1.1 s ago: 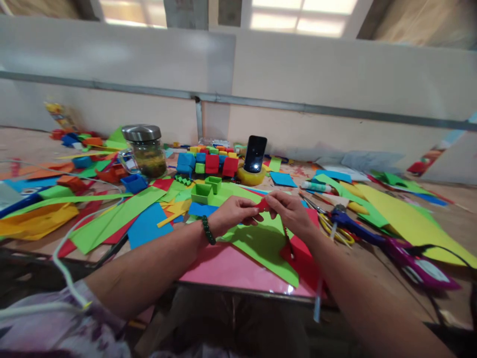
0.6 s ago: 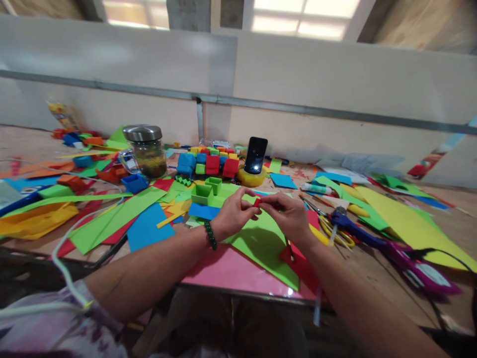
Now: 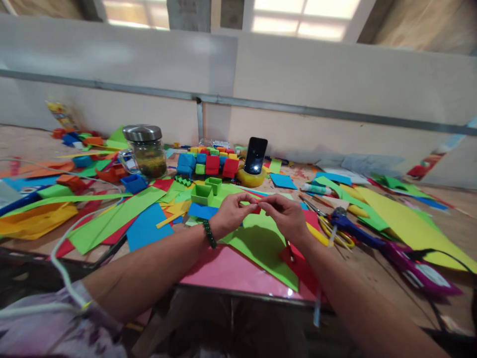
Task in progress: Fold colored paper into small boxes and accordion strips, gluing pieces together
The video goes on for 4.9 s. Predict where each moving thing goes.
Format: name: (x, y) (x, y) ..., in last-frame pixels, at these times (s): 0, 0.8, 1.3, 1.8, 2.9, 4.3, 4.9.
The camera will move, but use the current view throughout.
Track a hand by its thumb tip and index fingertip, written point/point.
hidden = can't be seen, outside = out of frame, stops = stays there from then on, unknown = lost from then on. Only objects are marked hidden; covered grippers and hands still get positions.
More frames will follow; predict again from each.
left hand: (261, 205)/(257, 206) (258, 207)/(255, 205) (259, 207)/(255, 205) (258, 208)/(256, 205) (257, 210)/(257, 204) (260, 205)/(257, 196) (261, 206)/(256, 194)

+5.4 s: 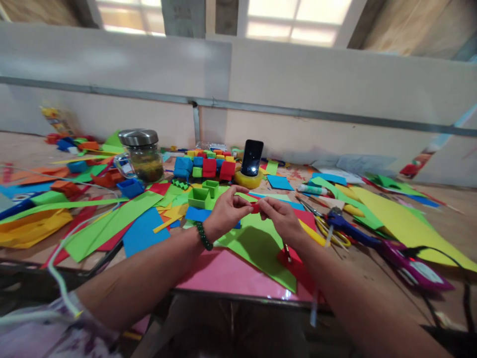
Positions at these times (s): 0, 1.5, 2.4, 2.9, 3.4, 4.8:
left hand: (256, 209)/(249, 194) (254, 204)/(252, 197) (256, 206)/(254, 207) (254, 207)/(251, 208) (253, 210)/(251, 208) (257, 209)/(252, 202)
right hand: (258, 201)/(255, 211) (256, 206)/(260, 208) (253, 206)/(256, 208) (253, 208)/(256, 208) (253, 210)/(257, 208) (258, 207)/(258, 206)

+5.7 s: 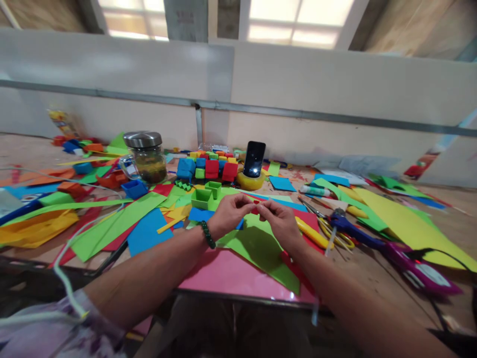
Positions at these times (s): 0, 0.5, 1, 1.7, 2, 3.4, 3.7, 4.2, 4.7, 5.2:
small red folded paper box: (256, 207) (256, 208) (255, 209) (262, 205) (256, 205) (259, 224) (259, 224) (259, 224) (259, 224) (257, 218)
left hand: (258, 205)/(254, 209) (257, 199)/(255, 210) (254, 204)/(251, 211) (263, 213)/(259, 204) (259, 213)/(253, 214) (244, 219)/(252, 211) (248, 216)/(250, 208) (252, 222)/(254, 210) (247, 208)/(250, 206) (254, 219)/(254, 215)
right hand: (257, 206)/(256, 212) (259, 204)/(258, 213) (258, 203)/(257, 213) (267, 193)/(266, 203) (268, 207)/(264, 194) (271, 227)/(264, 216) (274, 226)/(269, 216) (269, 231)/(265, 220) (269, 223)/(264, 215) (262, 224)/(262, 217)

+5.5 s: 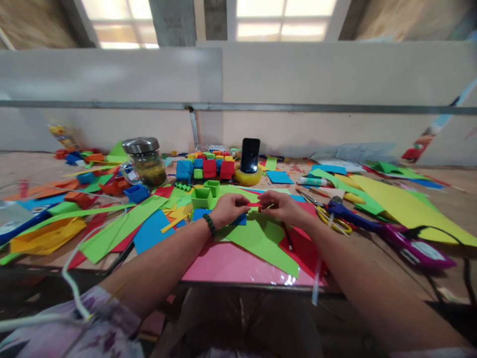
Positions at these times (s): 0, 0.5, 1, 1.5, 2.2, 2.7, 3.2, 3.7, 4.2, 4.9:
left hand: (250, 209)/(250, 205) (249, 211)/(249, 208) (254, 214)/(251, 202) (255, 204)/(258, 199) (259, 206)/(261, 196) (242, 187)/(244, 189) (241, 188)/(241, 187) (253, 213)/(257, 198) (254, 202)/(258, 191) (204, 208)/(200, 202)
right hand: (261, 212)/(258, 200) (258, 214)/(256, 214) (263, 211)/(260, 207) (268, 191)/(265, 194) (266, 206)/(266, 202) (262, 212)/(263, 211) (272, 196)/(277, 200) (264, 213)/(264, 210) (273, 190)/(275, 192) (281, 182)/(284, 191)

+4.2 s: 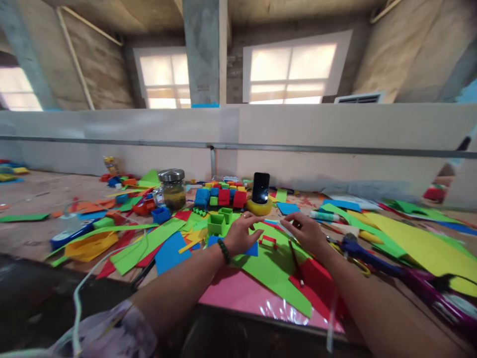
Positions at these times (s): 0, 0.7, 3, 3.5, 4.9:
green accordion paper strip: hidden (227, 232) (227, 232) (224, 235) (236, 240)
small green paper box: (216, 224) (214, 220) (223, 206) hidden (224, 218)
small green paper box: (226, 215) (226, 215) (229, 200) (243, 221) (243, 222)
left hand: (264, 232)/(268, 221) (218, 233)/(215, 228) (225, 210)/(225, 210) (234, 218)/(241, 214) (252, 248)/(248, 246)

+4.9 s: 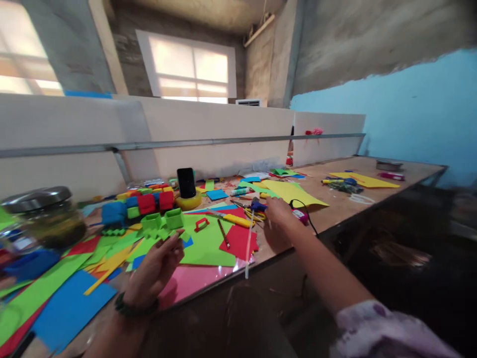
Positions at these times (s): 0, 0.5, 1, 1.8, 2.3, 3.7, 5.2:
green accordion paper strip: (165, 237) (159, 237) (164, 253) (164, 267) (162, 266) (165, 268) (109, 210)
blue hot glue gun: (260, 207) (267, 189) (263, 205) (245, 280) (242, 279) (259, 271) (264, 208)
left hand: (181, 236)/(176, 236) (169, 230)/(169, 241) (187, 251)/(184, 250) (186, 267)/(185, 252) (183, 268)/(183, 252) (179, 270)/(179, 261) (131, 210)/(127, 212)
right hand: (267, 209)/(266, 204) (268, 192)/(272, 187) unknown

